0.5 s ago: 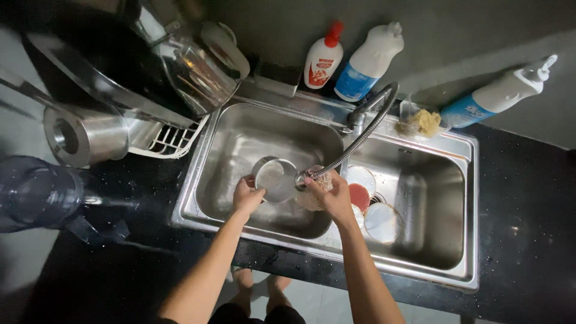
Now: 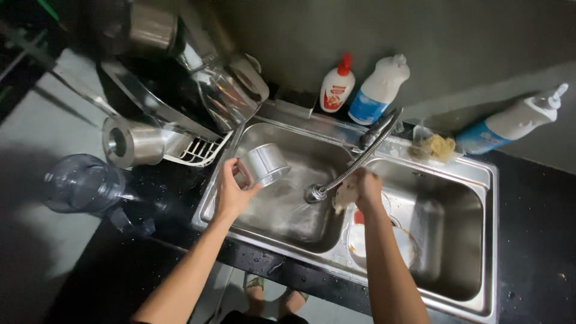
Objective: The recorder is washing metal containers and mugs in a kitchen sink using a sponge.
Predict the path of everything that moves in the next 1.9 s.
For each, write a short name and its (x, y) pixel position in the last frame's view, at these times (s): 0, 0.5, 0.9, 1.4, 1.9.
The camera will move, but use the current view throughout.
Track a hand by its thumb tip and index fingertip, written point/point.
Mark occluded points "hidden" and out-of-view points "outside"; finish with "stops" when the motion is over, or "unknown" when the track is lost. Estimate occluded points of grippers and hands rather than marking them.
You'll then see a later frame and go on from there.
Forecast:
round metal container: (265, 166) (222, 182) (186, 186) (177, 180) (191, 200)
beige mesh sponge: (346, 193) (342, 167) (353, 184) (352, 206) (351, 218)
left hand: (261, 186)/(239, 160) (203, 193)/(192, 185) (174, 204)/(175, 187) (189, 209)/(174, 198) (199, 253)/(148, 244)
right hand: (361, 170)/(353, 170) (356, 146)/(355, 155) (365, 161)/(362, 166) (365, 183)/(359, 181) (355, 194)/(348, 197)

